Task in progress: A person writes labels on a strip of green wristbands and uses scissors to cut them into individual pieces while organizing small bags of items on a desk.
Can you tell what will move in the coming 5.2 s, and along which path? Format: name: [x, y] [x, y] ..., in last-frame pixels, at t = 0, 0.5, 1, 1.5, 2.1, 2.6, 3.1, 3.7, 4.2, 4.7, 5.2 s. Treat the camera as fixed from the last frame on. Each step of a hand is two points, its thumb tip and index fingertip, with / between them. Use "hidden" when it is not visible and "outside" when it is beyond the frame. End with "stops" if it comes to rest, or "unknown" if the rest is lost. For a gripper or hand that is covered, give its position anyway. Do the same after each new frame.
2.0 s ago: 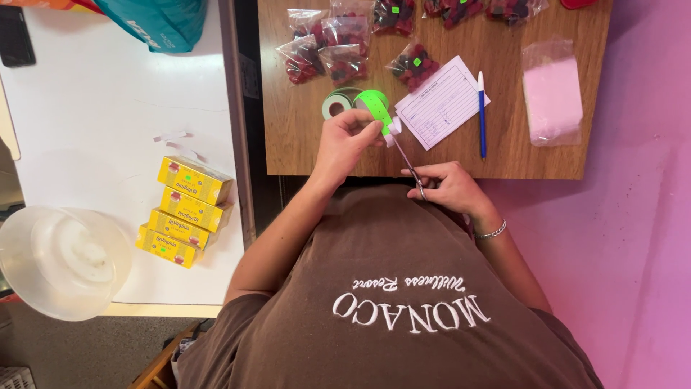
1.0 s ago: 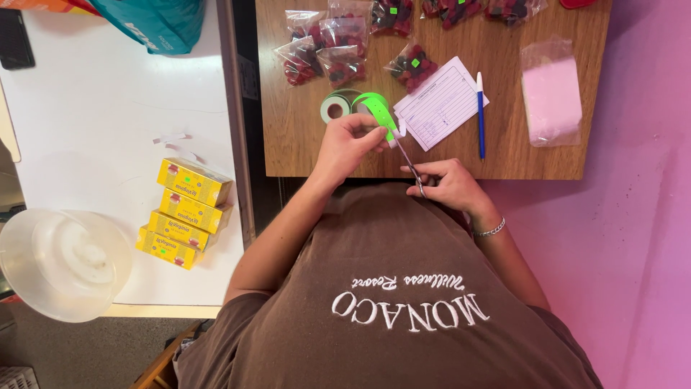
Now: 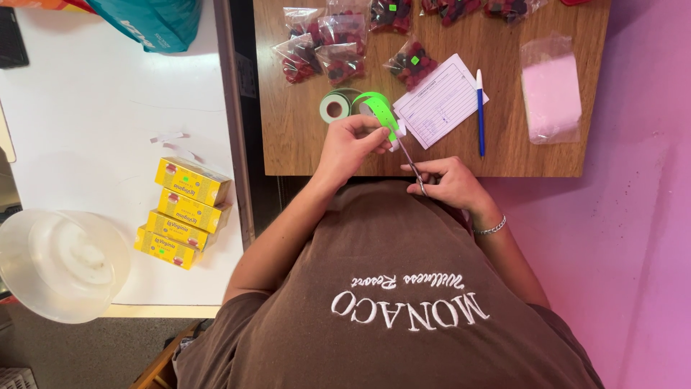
green label roll with loose strip: [369, 106] [366, 107] [368, 109] [371, 116] [372, 117] [374, 119] [371, 119] [364, 116] [356, 120] stops
metal scissors: [411, 166] [411, 167] [412, 167] [412, 168] [413, 169] [414, 170] [417, 172] [471, 169] [508, 80] [491, 35] [491, 37]
left hand: [387, 131]/[386, 126] [386, 134]/[386, 130] [387, 135]/[384, 133] [387, 138]/[385, 136] [389, 142]/[387, 132] [390, 144]/[388, 135] [385, 133]/[386, 139] [376, 129]/[377, 126] [377, 129]/[374, 122] [397, 153]/[396, 145] [407, 150]/[414, 151]
right hand: [408, 190]/[405, 168] [409, 192]/[406, 171] [409, 193]/[405, 172] [411, 195]/[406, 175] [412, 196]/[408, 177] [414, 198]/[411, 178] [415, 197]/[413, 176] [458, 176]/[459, 162] [507, 109]/[515, 109] [517, 54]/[508, 35] [502, 61]/[510, 37]

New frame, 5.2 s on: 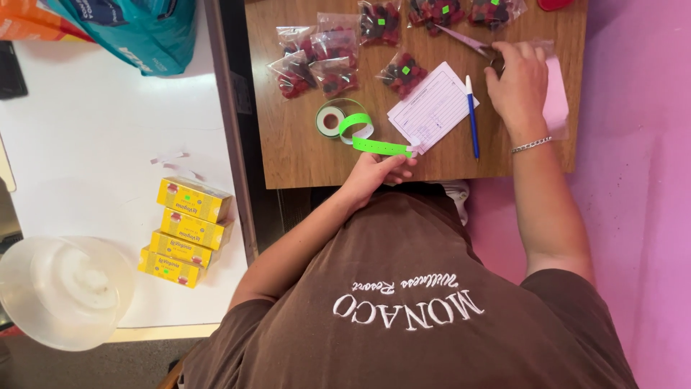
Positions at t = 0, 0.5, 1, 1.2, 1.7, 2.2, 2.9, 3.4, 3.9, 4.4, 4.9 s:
green label roll with loose strip: [358, 132] [351, 127] [348, 110] stops
metal scissors: [477, 45] [477, 60] [484, 63] stops
blue pen with white cap: [472, 117] [472, 117] [477, 115] [494, 108] [497, 118] [485, 134] [471, 146] [476, 140] [474, 158] [468, 156] [466, 151]
clear bag of red and black candies: [335, 78] [335, 78] [335, 78] [335, 78] [335, 66] [339, 73] [354, 85] [378, 110] [388, 131] [390, 134] [391, 137]
left hand: [405, 157]/[412, 158] [396, 152]/[407, 153] [401, 167]/[408, 173] [357, 95]/[359, 95] [328, 62]/[325, 63] [338, 70]/[335, 67] [354, 88]/[356, 70] [386, 121]/[386, 93] [379, 117]/[399, 114] stops
right hand: [489, 68]/[495, 44] [496, 69]/[494, 56] [475, 122]/[480, 100] [492, 113]/[488, 100] [493, 123]/[490, 114] [476, 117]/[483, 126] [458, 131]/[467, 138] [480, 127]/[457, 129] [496, 148]/[443, 151] [486, 147]/[443, 152] [483, 142]/[444, 144]

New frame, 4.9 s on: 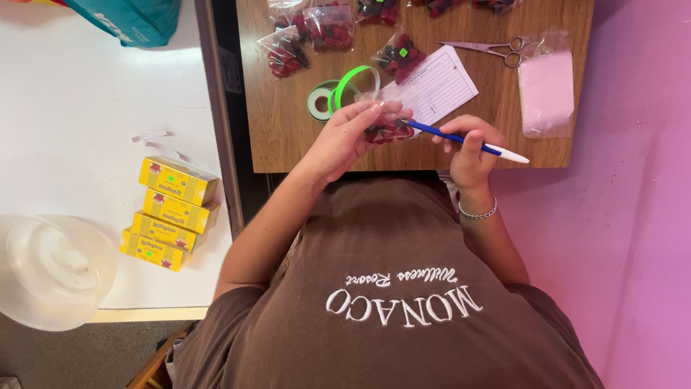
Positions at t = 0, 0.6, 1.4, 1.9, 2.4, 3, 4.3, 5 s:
green label roll with loose strip: [338, 94] [338, 94] [338, 94] [338, 94] [338, 94] [338, 94] [359, 90] [333, 107]
blue pen with white cap: [464, 140] [456, 144] [445, 149] [435, 148] [445, 143] [481, 139] [445, 124] [425, 125]
clear bag of red and black candies: [387, 122] [386, 121] [389, 118] [391, 119] [392, 121] [342, 47] stops
left hand: [379, 104]/[400, 102] [372, 99]/[398, 101] [375, 100]/[401, 98] [376, 99]/[403, 100] [377, 100]/[404, 104] [332, 23]/[342, 34] [331, 106]/[337, 98] [308, 126]/[305, 120]
right hand: [482, 132]/[442, 132] [466, 134]/[432, 134] [447, 147]/[420, 141] [428, 149]/[409, 140] [445, 140]/[421, 132] [485, 126]/[460, 127] [439, 117]/[418, 112] [411, 119]/[400, 124]

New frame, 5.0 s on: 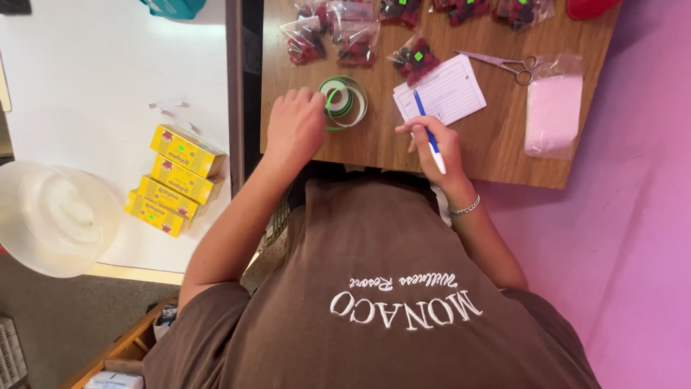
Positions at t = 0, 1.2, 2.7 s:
green label roll with loose strip: [340, 102] [338, 109] [355, 115]
blue pen with white cap: [429, 131] [399, 168] [476, 138]
left hand: [318, 116]/[316, 110] [372, 165]/[371, 166] [404, 138]/[416, 136]
right hand: [416, 123]/[405, 126] [378, 163]/[389, 164] [451, 137]/[461, 140]

